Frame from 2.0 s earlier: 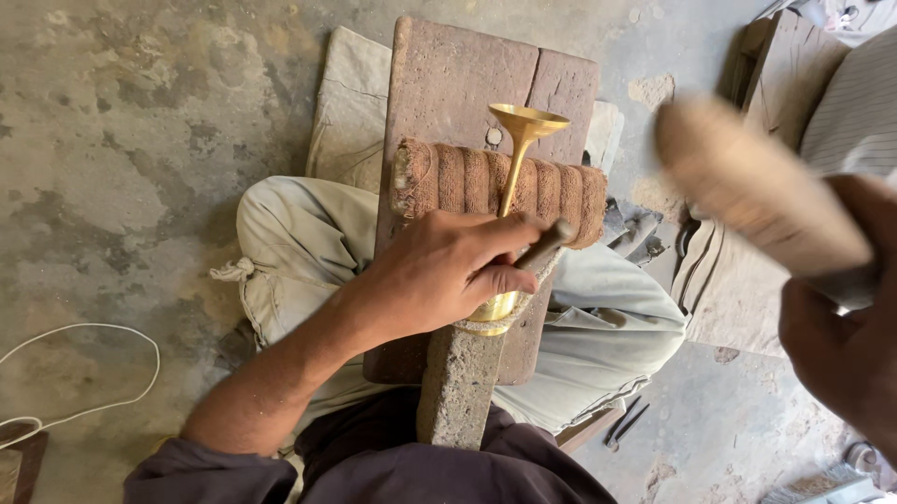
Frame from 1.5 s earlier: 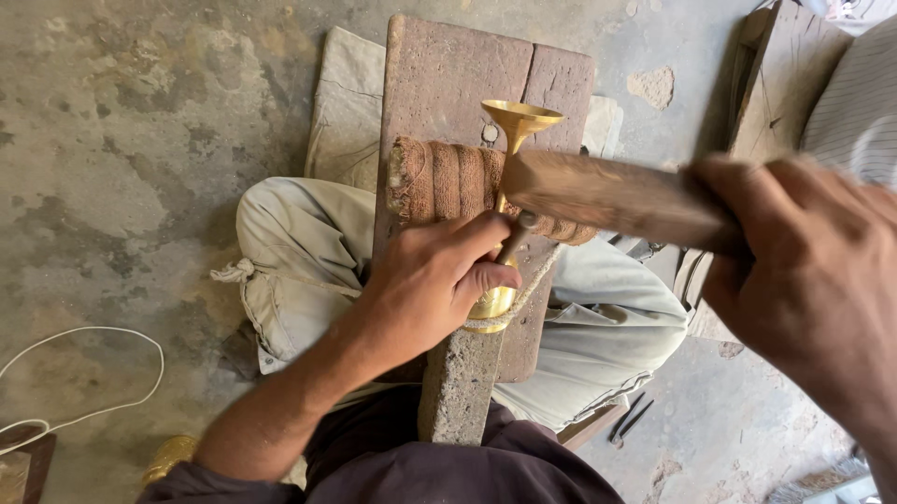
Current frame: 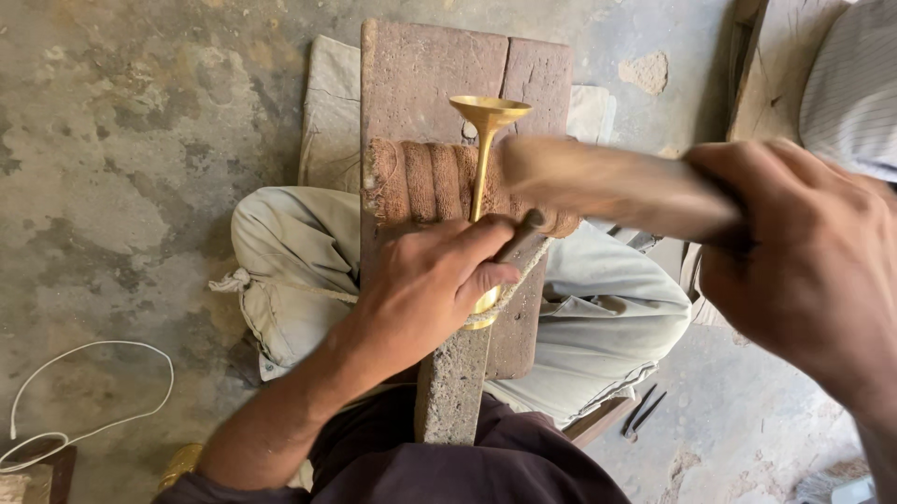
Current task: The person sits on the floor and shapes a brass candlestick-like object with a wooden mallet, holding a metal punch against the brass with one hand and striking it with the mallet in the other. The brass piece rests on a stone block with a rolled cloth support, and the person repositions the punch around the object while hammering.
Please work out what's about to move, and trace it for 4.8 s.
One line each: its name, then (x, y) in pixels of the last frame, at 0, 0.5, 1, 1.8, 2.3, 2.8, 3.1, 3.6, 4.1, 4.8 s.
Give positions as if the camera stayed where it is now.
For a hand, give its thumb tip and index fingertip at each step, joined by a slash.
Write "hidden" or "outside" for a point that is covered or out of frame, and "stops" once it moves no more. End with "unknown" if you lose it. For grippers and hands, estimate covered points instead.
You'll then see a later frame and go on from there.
wooden mallet stick: (670, 199) (639, 303) (667, 262) (642, 206) (720, 231) (490, 120) (557, 83) (674, 211) (704, 283) (740, 329)
metal punch: (512, 246) (541, 291) (509, 264) (480, 259) (461, 215) (418, 272) (450, 255) (523, 235) (521, 210) (553, 272)
left hand: (515, 277)/(505, 244) (515, 296)/(536, 282) (501, 262)/(518, 246) (500, 279)/(476, 262) (488, 240)/(470, 238) (461, 270)/(432, 274) (488, 268)/(462, 266) (527, 271)/(515, 234) (527, 234)/(509, 219) (523, 288)/(548, 260)
right hand: (707, 220)/(705, 160) (648, 322)/(666, 290) (698, 271)/(699, 228) (708, 221)/(677, 144) (736, 261)/(754, 211) (615, 185)/(590, 93) (653, 176)/(626, 104) (686, 232)/(670, 192) (689, 306)/(716, 267) (642, 349)/(685, 318)

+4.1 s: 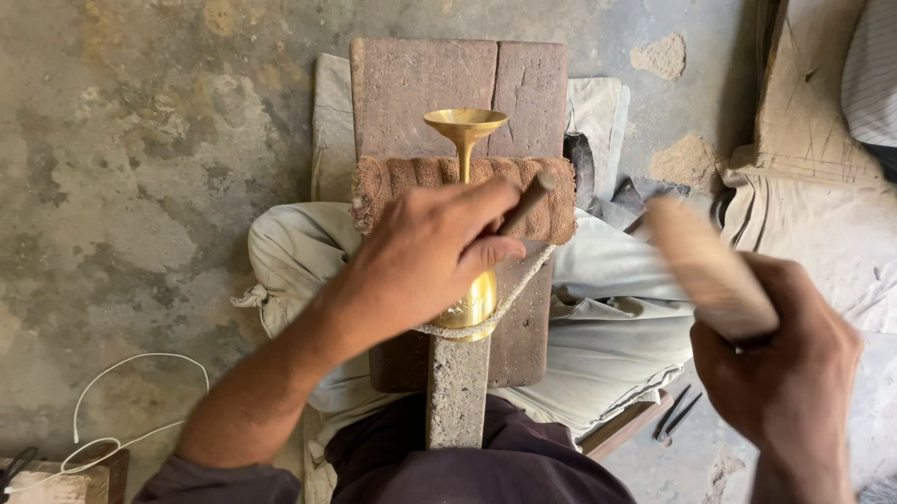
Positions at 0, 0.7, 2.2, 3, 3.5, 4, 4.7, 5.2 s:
wooden mallet stick: (722, 284) (768, 331) (631, 348) (619, 354) (681, 249) (782, 169) (762, 179) (768, 181)
metal punch: (519, 217) (556, 278) (395, 279) (380, 261) (485, 249) (485, 256) stops
left hand: (525, 241)/(507, 226) (525, 297)/(550, 266) (413, 300)/(407, 277) (410, 282)/(388, 242) (500, 267)/(490, 217) (500, 272)/(490, 228) (497, 277)/(491, 235) (500, 279)/(495, 237)
right hand: (706, 309)/(734, 267) (660, 354)/(707, 320) (604, 352)/(631, 335) (590, 354)/(615, 345) (664, 291)/(708, 233) (711, 215)/(736, 142) (684, 229)/(707, 159) (689, 240)/(721, 183)

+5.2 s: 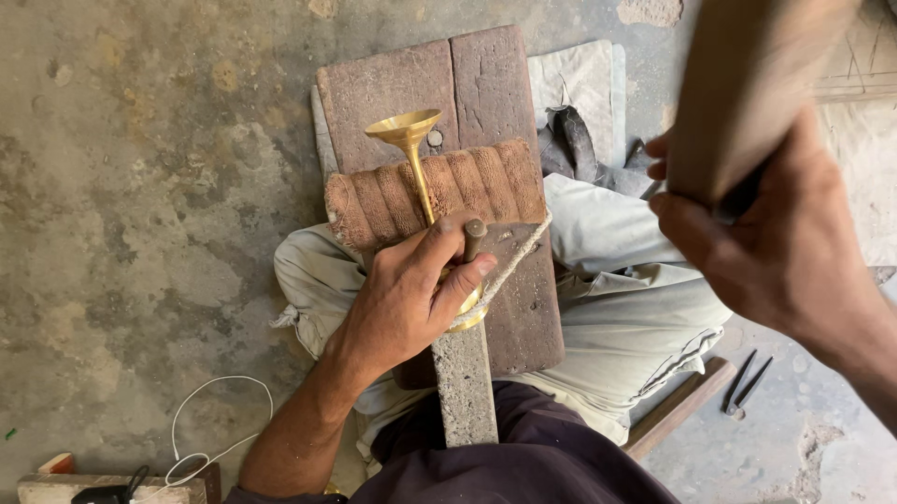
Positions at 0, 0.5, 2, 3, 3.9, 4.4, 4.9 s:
wooden mallet stick: (743, 112) (737, 130) (664, 222) (674, 140) (710, 84) (655, 182) (655, 203)
left hand: (487, 265)/(477, 225) (487, 267)/(475, 226) (493, 270)/(474, 250) (485, 265)/(473, 231) (484, 263)/(475, 229) (490, 265)/(465, 252) (492, 269)/(471, 249)
right hand: (674, 192)/(689, 126) (688, 200)/(707, 129) (720, 235)/(707, 154) (692, 202)/(707, 121) (676, 181)/(659, 118) (723, 194)/(691, 154) (717, 210)/(696, 159)

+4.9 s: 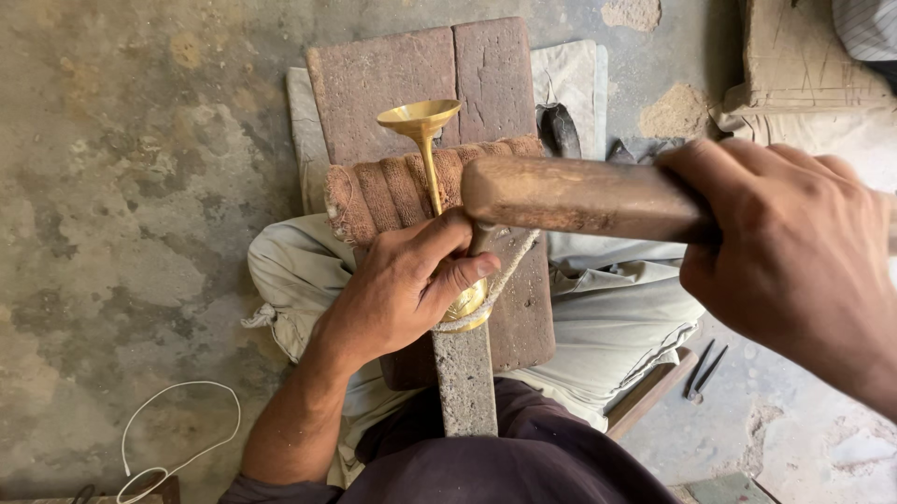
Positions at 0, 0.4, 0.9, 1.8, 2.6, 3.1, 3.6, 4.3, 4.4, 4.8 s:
wooden mallet stick: (652, 203) (658, 131) (647, 126) (700, 15) (719, 19) (633, 148) (596, 107) (680, 188) (681, 215) (688, 308)
metal punch: (476, 248) (455, 231) (463, 233) (460, 226) (454, 226) (458, 232) (454, 227) (385, 209) (389, 211) (398, 259)
left hand: (498, 267)/(475, 246) (481, 251)/(463, 229) (483, 253)/(467, 227) (480, 248)/(470, 224) (473, 247)/(468, 219) (477, 253)/(467, 233) (469, 252)/(472, 215) (408, 216)/(395, 176) (426, 233)/(396, 185) (422, 270)/(400, 234)
right hand: (710, 211)/(692, 162) (700, 185)/(697, 115) (669, 128)/(638, 88) (658, 116)/(639, 51) (677, 130)/(664, 63) (700, 139)/(671, 94) (675, 152)/(659, 122) (667, 242)/(701, 206) (640, 261)/(677, 247) (658, 319)/(675, 315)

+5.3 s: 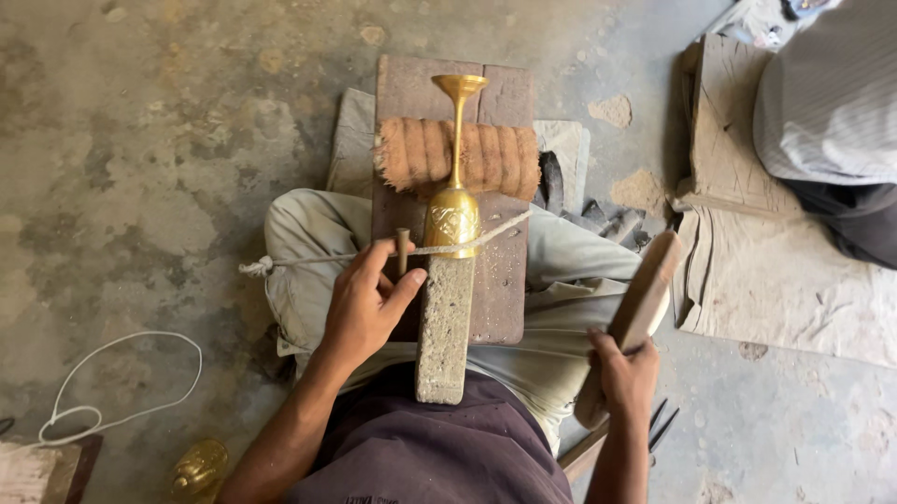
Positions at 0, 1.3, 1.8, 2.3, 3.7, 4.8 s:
wooden mallet stick: (629, 325) (647, 233) (654, 255) (618, 245) (709, 193) (621, 244)
metal punch: (402, 258) (474, 186) (522, 227) (515, 234) (507, 214) (501, 216)
left hand: (420, 273)/(407, 246) (483, 211)/(478, 157) (510, 254)/(546, 219) (501, 257)/(530, 238) (497, 240)/(510, 226) (495, 237)/(512, 227)
right hand: (595, 330)/(606, 336) (605, 277)/(635, 263) (639, 283)/(669, 255) (630, 252)/(644, 219) (651, 246)/(672, 203) (659, 261)/(662, 232)

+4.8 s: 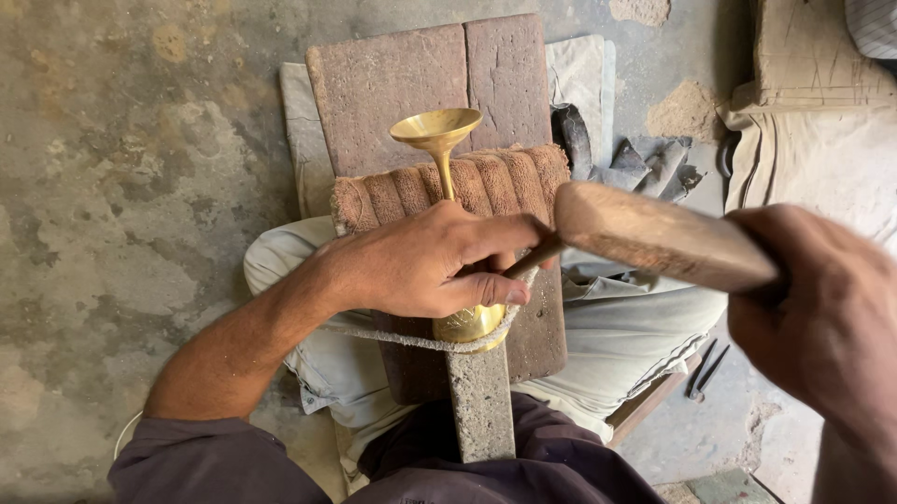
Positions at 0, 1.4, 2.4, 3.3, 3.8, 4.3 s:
wooden mallet stick: (687, 248) (662, 250) (673, 274) (693, 292) (726, 332) (718, 308)
metal punch: (530, 262) (520, 269) (517, 273) (515, 286) (478, 258) (370, 286)
left hand: (527, 299)/(546, 270) (516, 306)/(547, 273) (511, 312)/(551, 280) (506, 317)/(552, 291) (484, 294)/(513, 273) (396, 293)/(386, 265)
right hand: (742, 270)/(748, 232) (695, 269)/(708, 222) (702, 299)/(719, 254) (707, 316)/(728, 283) (734, 350)/(745, 299) (683, 343)/(708, 314)

